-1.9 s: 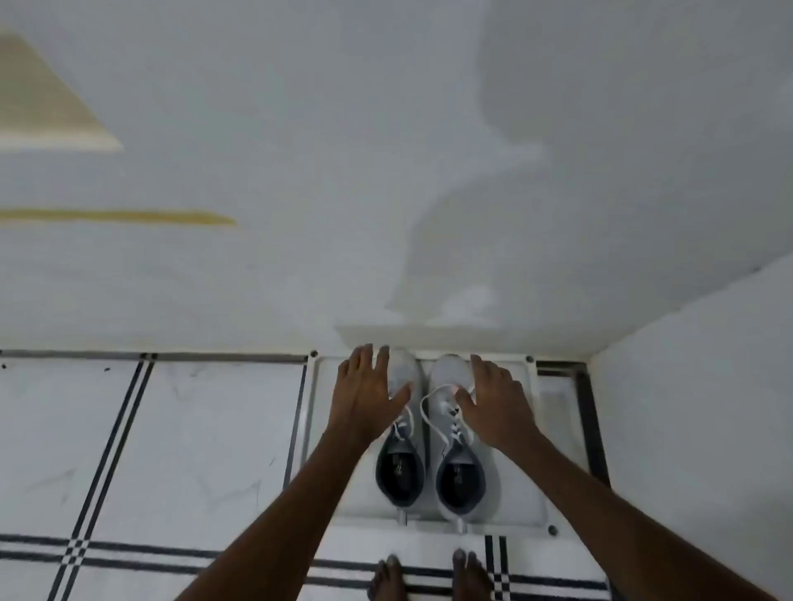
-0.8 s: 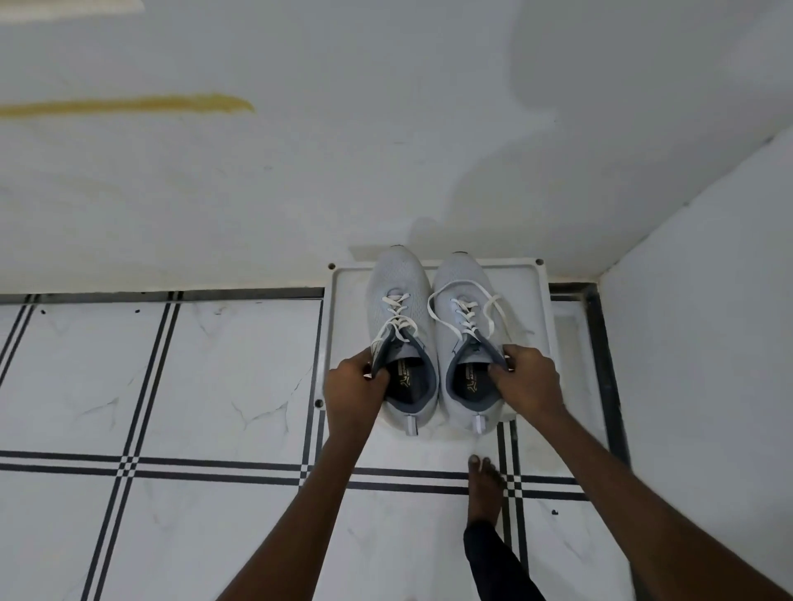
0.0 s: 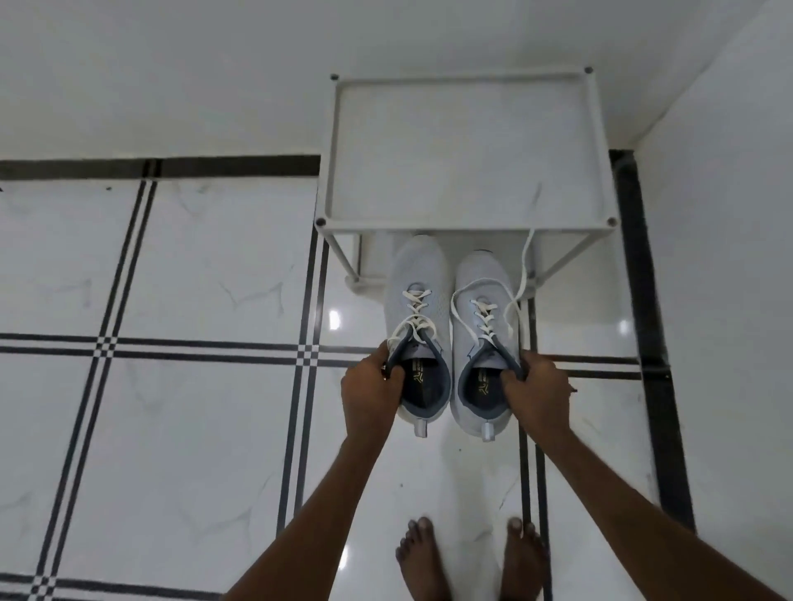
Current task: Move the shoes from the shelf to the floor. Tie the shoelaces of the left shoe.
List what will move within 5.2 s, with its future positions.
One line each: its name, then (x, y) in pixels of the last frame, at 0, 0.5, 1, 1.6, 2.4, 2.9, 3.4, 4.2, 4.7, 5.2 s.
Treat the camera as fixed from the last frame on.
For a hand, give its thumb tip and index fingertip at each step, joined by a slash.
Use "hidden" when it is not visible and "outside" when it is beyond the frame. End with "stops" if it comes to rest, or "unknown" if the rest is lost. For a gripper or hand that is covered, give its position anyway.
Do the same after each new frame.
grey sneaker with white laces: (418, 331) (409, 369) (384, 368) (380, 381) stops
grey sneaker with white laces: (484, 341) (453, 367) (453, 360) stops
left hand: (393, 365)/(398, 356) (397, 389)/(399, 384) (378, 380)/(372, 372) (361, 373)/(362, 379) (377, 371)/(377, 369) (359, 373)/(363, 372) (361, 345)/(366, 345) (367, 355)/(370, 353) (368, 350)/(369, 353) (354, 362)/(356, 362)
right hand: (508, 374)/(515, 382) (468, 387)/(471, 391) (417, 367)/(417, 358) (396, 355)/(395, 362) (417, 357)/(416, 338) (407, 368)/(405, 367) (395, 340)/(389, 341) (376, 353)/(368, 354) (378, 347)/(376, 350) (415, 332)/(421, 341)

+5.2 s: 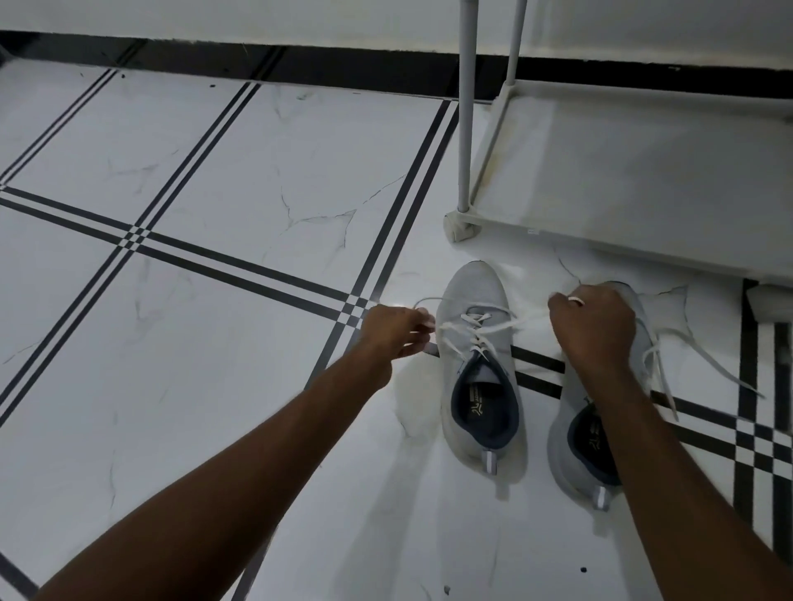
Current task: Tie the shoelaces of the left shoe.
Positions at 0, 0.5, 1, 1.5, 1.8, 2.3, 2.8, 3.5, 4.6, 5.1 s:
left hand: (429, 322)/(431, 325) (462, 346)/(458, 344) (448, 346)/(456, 341) (451, 357)/(447, 352) (431, 350)/(442, 351) (406, 373)/(409, 377) (463, 322)/(464, 329) (465, 338)/(471, 342) (468, 353)/(461, 349) (445, 328)/(449, 341)
right hand: (558, 298)/(563, 321) (504, 352)/(482, 341) (517, 349)/(505, 325) (494, 353)/(488, 353) (492, 357)/(486, 357) (510, 378)/(511, 372) (487, 334)/(482, 339) (483, 340)/(469, 325) (497, 351)/(491, 353) (507, 329)/(508, 343)

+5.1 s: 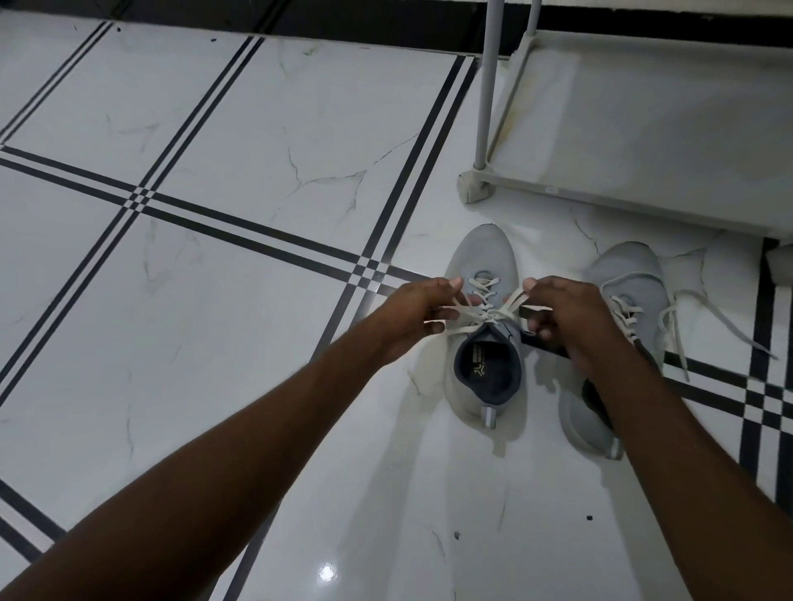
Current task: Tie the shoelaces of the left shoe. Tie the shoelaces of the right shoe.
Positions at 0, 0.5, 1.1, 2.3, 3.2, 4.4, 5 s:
left hand: (461, 283)/(465, 297) (465, 276)/(491, 293) (459, 288)/(462, 304) (615, 329)/(635, 318) (613, 314)/(589, 337) (679, 274)/(665, 279) (543, 299)/(524, 302)
right hand: (524, 285)/(525, 299) (521, 293)/(498, 294) (517, 305)/(514, 297) (685, 363)/(664, 350) (680, 336)/(666, 368) (652, 293)/(626, 301) (719, 334)/(739, 357)

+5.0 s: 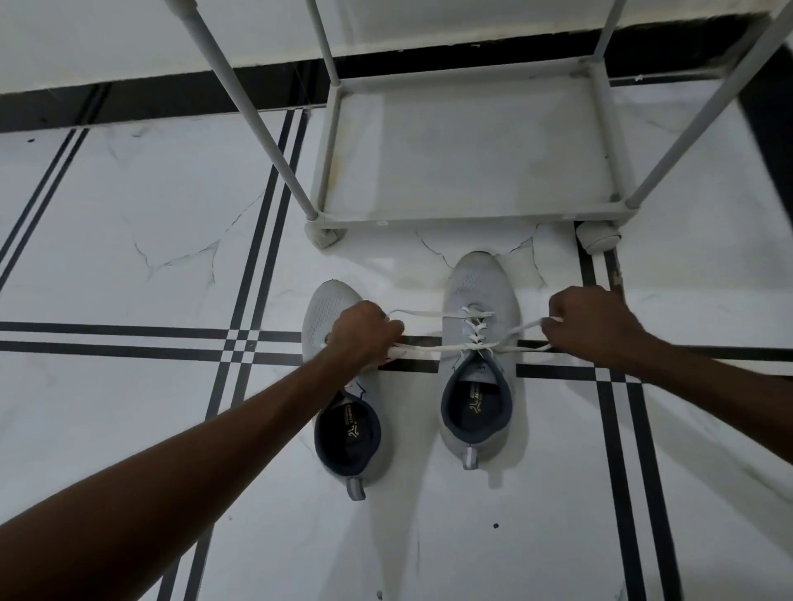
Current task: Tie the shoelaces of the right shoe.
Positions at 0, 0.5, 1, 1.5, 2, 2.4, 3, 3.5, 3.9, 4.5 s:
left hand: (395, 328)/(384, 334) (461, 354)/(456, 347) (415, 369)/(429, 374) (423, 355)/(424, 364) (470, 307)/(471, 319) (469, 337)/(469, 327) (473, 330)/(481, 336) (478, 336)/(478, 335) (439, 370)/(433, 371) (456, 325)/(472, 340)
right hand: (544, 317)/(564, 333) (497, 351)/(485, 341) (515, 362)/(518, 366) (523, 372)/(521, 375) (487, 329)/(483, 336) (492, 336)/(472, 323) (486, 345)/(495, 337) (492, 345)/(474, 339) (516, 345)/(515, 349) (483, 310)/(465, 324)

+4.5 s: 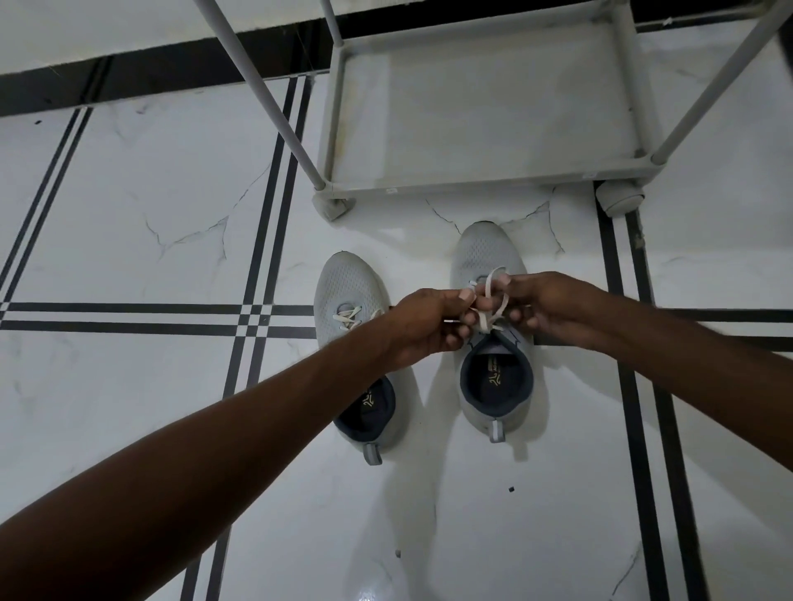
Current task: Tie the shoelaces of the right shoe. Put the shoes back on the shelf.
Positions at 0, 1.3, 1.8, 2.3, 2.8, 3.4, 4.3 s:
grey sneaker with white laces: (357, 351) (357, 351) (372, 343) (328, 317) hidden hidden outside
grey sneaker with white laces: (492, 325) (492, 325) (447, 330) (418, 293) hidden hidden outside
left hand: (470, 294)/(487, 308) (379, 313)/(358, 270) (372, 395)/(354, 366) (320, 390)/(323, 353) unknown
right hand: (497, 278)/(478, 293) (504, 321)/(543, 286) (470, 363)/(480, 314) (465, 357)/(467, 285) unknown

